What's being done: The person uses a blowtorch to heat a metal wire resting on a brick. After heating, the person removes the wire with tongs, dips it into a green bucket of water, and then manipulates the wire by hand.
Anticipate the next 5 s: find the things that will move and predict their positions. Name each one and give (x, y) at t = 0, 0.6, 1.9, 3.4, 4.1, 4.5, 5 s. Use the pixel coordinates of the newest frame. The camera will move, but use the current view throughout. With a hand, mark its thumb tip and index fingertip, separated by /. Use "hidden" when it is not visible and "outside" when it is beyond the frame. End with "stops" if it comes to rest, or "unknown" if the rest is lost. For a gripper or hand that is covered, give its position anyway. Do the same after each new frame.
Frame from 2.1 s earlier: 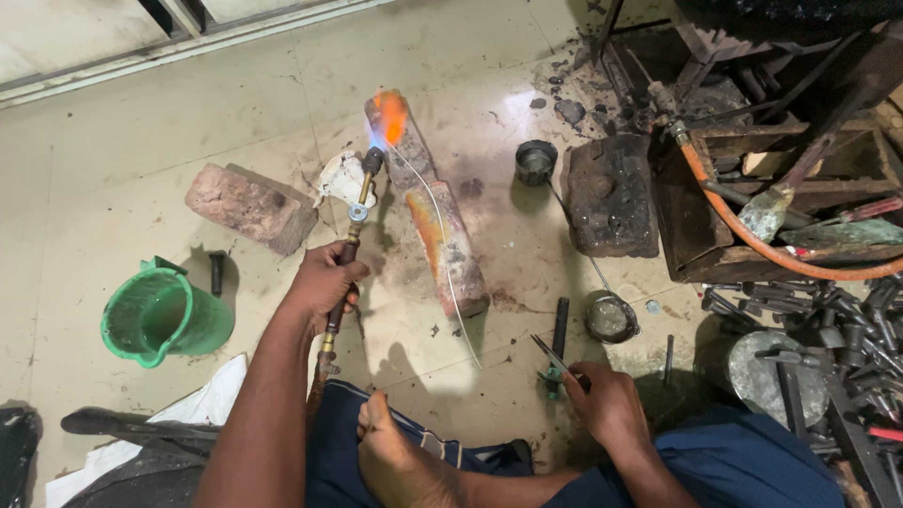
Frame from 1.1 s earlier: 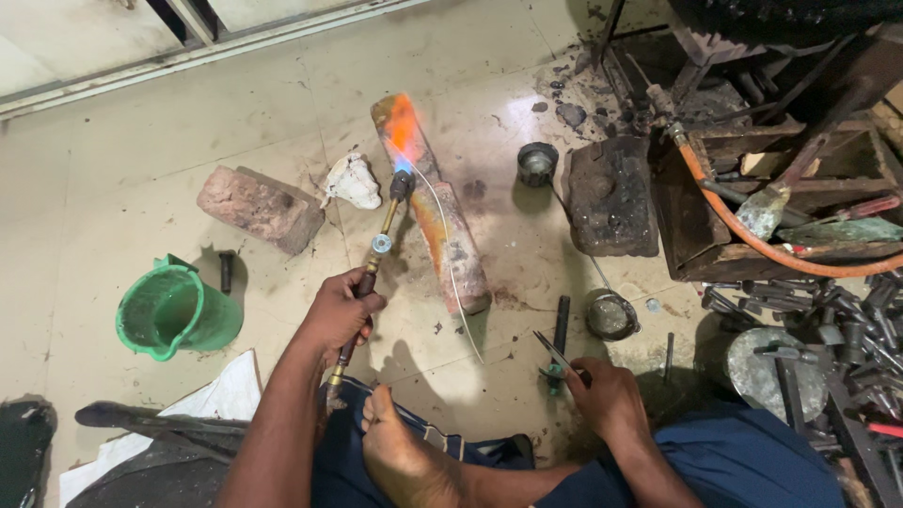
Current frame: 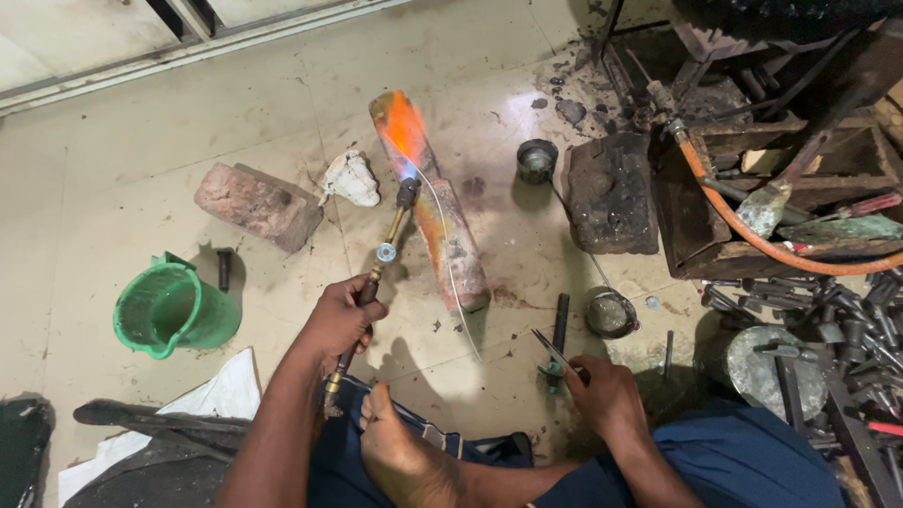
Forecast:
brass gas blowtorch: (382, 258) (387, 264) (394, 278) (393, 278) (394, 283) (394, 284) (394, 306)
left hand: (384, 310)/(385, 296) (388, 316)/(388, 307) (392, 329)/(387, 323) (389, 330)/(391, 317) (389, 336)/(394, 311) (390, 337)/(393, 321) (388, 359)/(368, 358)

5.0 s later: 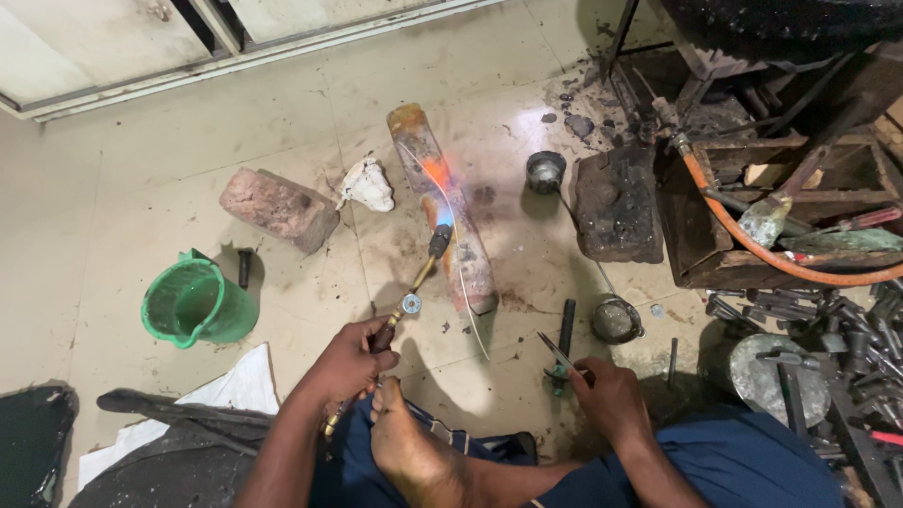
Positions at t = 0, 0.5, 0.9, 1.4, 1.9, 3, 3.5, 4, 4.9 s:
brass gas blowtorch: (405, 306) (407, 311) (404, 318) (403, 322) (404, 320) (399, 341) (400, 341) (400, 339) (390, 359)
left hand: (398, 357)/(379, 355) (399, 361)/(392, 356) (395, 371)/(402, 352) (391, 375)/(402, 343) (394, 371)/(396, 358) (382, 397)/(395, 359) (384, 395)/(398, 365) (391, 389)/(395, 353) (371, 415)/(379, 368)

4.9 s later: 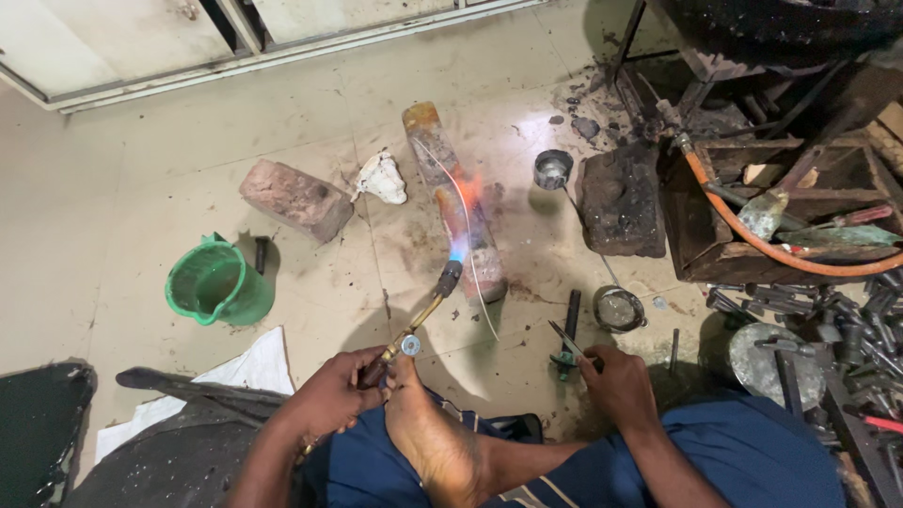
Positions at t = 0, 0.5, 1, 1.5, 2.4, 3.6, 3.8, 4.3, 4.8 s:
metal tweezer tongs: (570, 344) (571, 344) (572, 344) (575, 342) (601, 346) (599, 358) stops
right hand: (580, 359)/(588, 354) (580, 360)/(589, 354) (580, 359)/(589, 354) (584, 358)/(592, 353) (602, 362)/(602, 354) (586, 381)/(602, 382) (583, 384)/(599, 384) (584, 387)/(598, 386) (584, 381)/(597, 379)

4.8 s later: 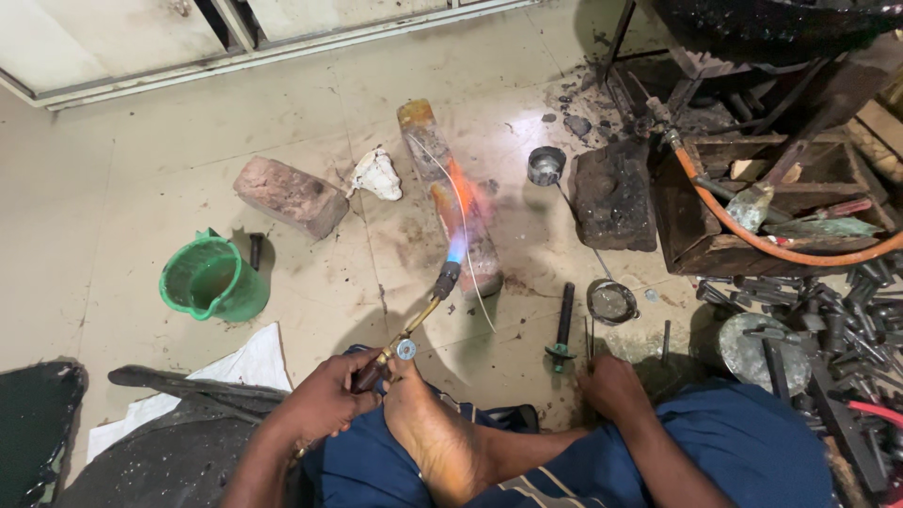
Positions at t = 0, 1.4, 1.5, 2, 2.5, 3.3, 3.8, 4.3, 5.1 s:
brass gas blowtorch: (398, 344) (409, 340) (409, 340) (409, 345) (408, 345) (405, 325) (350, 337) (316, 307) (266, 264)
left hand: (376, 405)/(388, 359) (388, 396)/(407, 358) (392, 396)/(407, 355) (392, 398)/(405, 368) (390, 399)/(404, 358) (394, 361)/(389, 330) (341, 373)/(346, 331) unknown
right hand: (578, 374)/(591, 372) (458, 383)/(464, 338) (419, 391)/(431, 335) (409, 363)/(425, 333) (411, 363)/(432, 343) (402, 311)/(426, 335) (560, 320)/(551, 308) (485, 299)/(487, 292) (612, 344)/(622, 336)

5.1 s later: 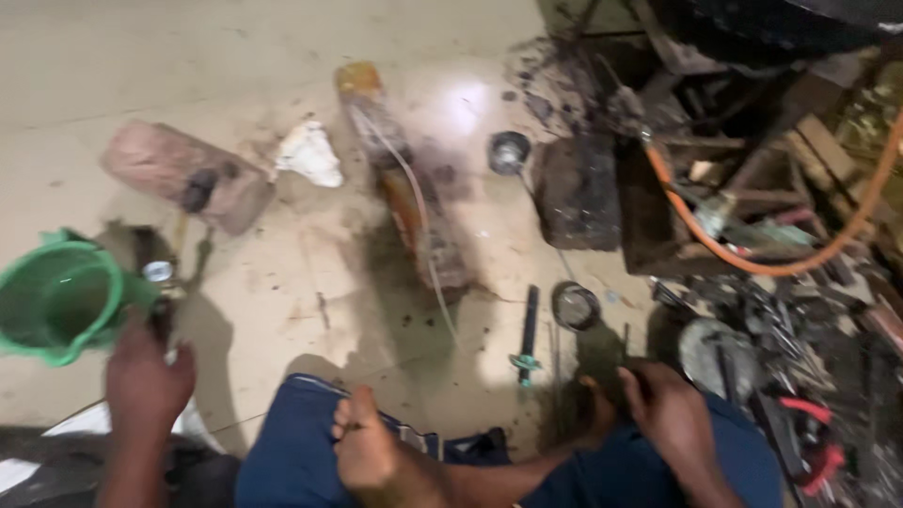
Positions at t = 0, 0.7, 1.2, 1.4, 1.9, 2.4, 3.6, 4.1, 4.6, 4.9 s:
long thin metal wire: (423, 214) (423, 214) (423, 214) (423, 214) (426, 202) (342, 170) outside outside outside (66, 150)
metal tweezer tongs: (555, 360) (559, 346) (482, 155) (432, 135) (415, 133) (379, 60) outside outside (28, 59) (123, 54)
left hand: (194, 330)/(138, 296) (313, 399)/(269, 363) (338, 401)/(302, 370) (346, 405)/(313, 376) (351, 404)/(324, 377) (347, 395)/(317, 371) (388, 359)/(325, 352) (389, 356)/(332, 359) (384, 349)/(329, 350) (395, 355)/(334, 357)
right hand: (585, 360)/(593, 348) (552, 344)/(566, 334) (499, 169)/(500, 155) (452, 138)/(451, 133) (435, 128)/(434, 129) (420, 69)/(419, 54) outside outside (78, 61)/(79, 52) (161, 60)/(161, 48)

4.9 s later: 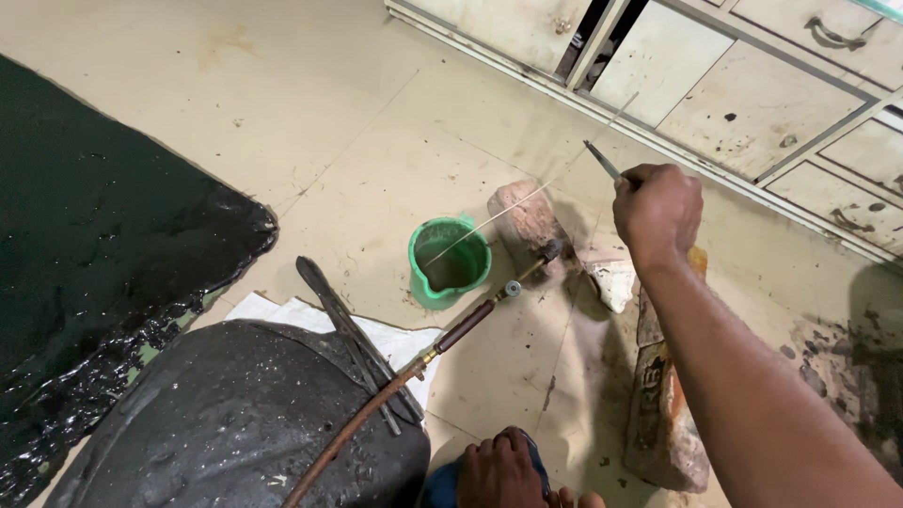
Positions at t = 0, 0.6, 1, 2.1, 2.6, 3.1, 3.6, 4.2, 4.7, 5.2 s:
long thin metal wire: (536, 190) (588, 128) (717, 151) (658, 333) (654, 338) (654, 338) (628, 332) (670, 293) (877, 220) (738, 160)
metal tweezer tongs: (607, 165) (663, 93) (863, 88) (773, 369) (758, 369) hidden hidden (693, 306) outside (839, 115)
left hand: (571, 482)/(510, 431) (538, 450)/(509, 430) (516, 450)/(504, 440) (492, 465)/(483, 429) (498, 465)/(489, 435) (504, 473)/(493, 437) (511, 475)/(496, 439) (507, 470)/(495, 441) (499, 459)/(484, 442) (515, 456)/(502, 446)
right hand: (622, 181)/(626, 174) (695, 115)/(699, 106) outside (767, 381)/(779, 395) (773, 388)/(773, 379) (644, 347)/(649, 363) (628, 334)/(634, 352) (714, 322)/(701, 312) outside (890, 141)/(902, 132)

